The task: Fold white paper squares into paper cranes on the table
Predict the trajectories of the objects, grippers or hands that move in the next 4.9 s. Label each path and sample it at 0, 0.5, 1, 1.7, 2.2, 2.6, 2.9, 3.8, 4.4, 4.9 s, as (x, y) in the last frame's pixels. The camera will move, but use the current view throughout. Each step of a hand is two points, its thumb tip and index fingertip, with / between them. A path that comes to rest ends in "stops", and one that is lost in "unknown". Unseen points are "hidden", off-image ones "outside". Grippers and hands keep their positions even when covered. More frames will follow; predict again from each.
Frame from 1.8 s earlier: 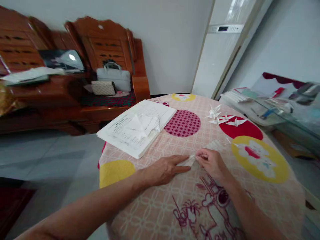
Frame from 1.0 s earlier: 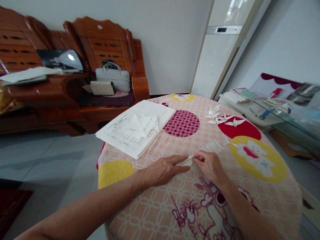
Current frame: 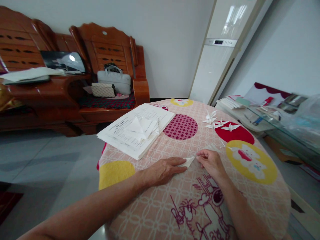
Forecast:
folded white paper: (189, 162) (184, 161) (184, 165) (187, 160) (186, 159) (186, 159) (186, 159) (182, 159) (183, 158) (185, 158)
left hand: (176, 172)/(188, 170) (179, 168)/(183, 169) (186, 161)/(187, 157) (187, 155)/(183, 157) (183, 152)/(183, 157) (183, 150)/(181, 159) (183, 152)/(182, 158) (176, 157)/(179, 155) (180, 160)/(181, 158) (184, 159)/(181, 161)
right hand: (198, 157)/(196, 156) (188, 156)/(190, 160) (188, 155)/(188, 149) (188, 159)/(187, 164) (186, 158)/(186, 164) (189, 156)/(188, 163) (190, 156)/(188, 164) (188, 158)/(188, 160) (186, 156)/(186, 159) (188, 159)/(189, 161)

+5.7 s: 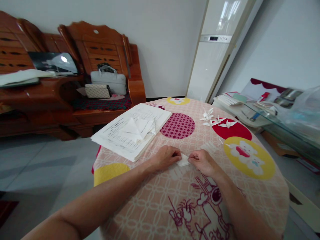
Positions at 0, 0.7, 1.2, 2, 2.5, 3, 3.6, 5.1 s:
left hand: (180, 158)/(180, 161) (181, 158)/(181, 161) (180, 158)/(182, 161) (180, 158)/(182, 162) (179, 159)/(181, 161) (176, 158)/(178, 159) (178, 163)/(179, 166) (173, 171)/(182, 166)

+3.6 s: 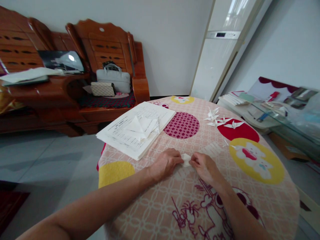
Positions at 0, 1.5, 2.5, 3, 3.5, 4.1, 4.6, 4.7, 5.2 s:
left hand: (181, 163)/(183, 166) (177, 171)/(186, 166) (180, 180)/(188, 171) (180, 180)/(187, 170) (169, 155)/(175, 154) (173, 158)/(173, 159) (171, 158)/(173, 157) (171, 158)/(173, 157) (181, 159)/(181, 155)
right hand: (192, 161)/(193, 164) (191, 161)/(191, 164) (187, 162)/(186, 162) (187, 163)/(186, 163) (187, 162)/(185, 162) stops

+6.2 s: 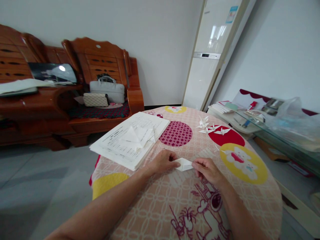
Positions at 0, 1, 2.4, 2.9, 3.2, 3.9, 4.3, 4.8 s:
right hand: (192, 164)/(196, 172) (190, 161)/(194, 170) (189, 167)/(191, 168) (185, 172)/(186, 176) (185, 172)/(186, 176) (186, 171)/(185, 175) (186, 171)/(186, 176) (184, 169)/(182, 169)

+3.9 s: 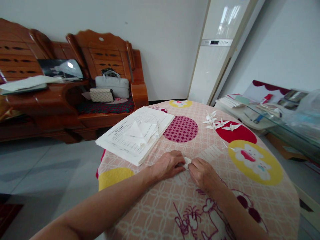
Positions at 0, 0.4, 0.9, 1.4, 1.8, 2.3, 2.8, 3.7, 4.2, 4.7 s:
left hand: (185, 169)/(183, 167) (182, 164)/(185, 162) (180, 165)/(184, 161) (179, 164)/(183, 162) (179, 162)/(182, 163) (179, 164)/(179, 167) (175, 173)/(180, 171) (177, 162)/(179, 164) stops
right hand: (191, 168)/(190, 172) (191, 168)/(191, 173) (189, 166)/(187, 165) (188, 164)/(185, 164) (188, 162)/(187, 165) (188, 164)/(187, 169) (188, 168)/(189, 174) (187, 164)/(186, 169) (187, 163)/(186, 170) (185, 166)/(185, 172)

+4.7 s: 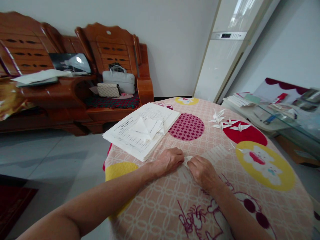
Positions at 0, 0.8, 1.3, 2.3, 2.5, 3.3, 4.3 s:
left hand: (183, 161)/(182, 166) (179, 165)/(177, 169) (188, 168)/(188, 168) (188, 165)/(187, 167) (188, 166)/(186, 168) (187, 167)/(183, 169) (191, 167)/(186, 168)
right hand: (190, 165)/(189, 170) (193, 169)/(192, 173) (198, 168)/(195, 170) (195, 167)/(196, 172) stops

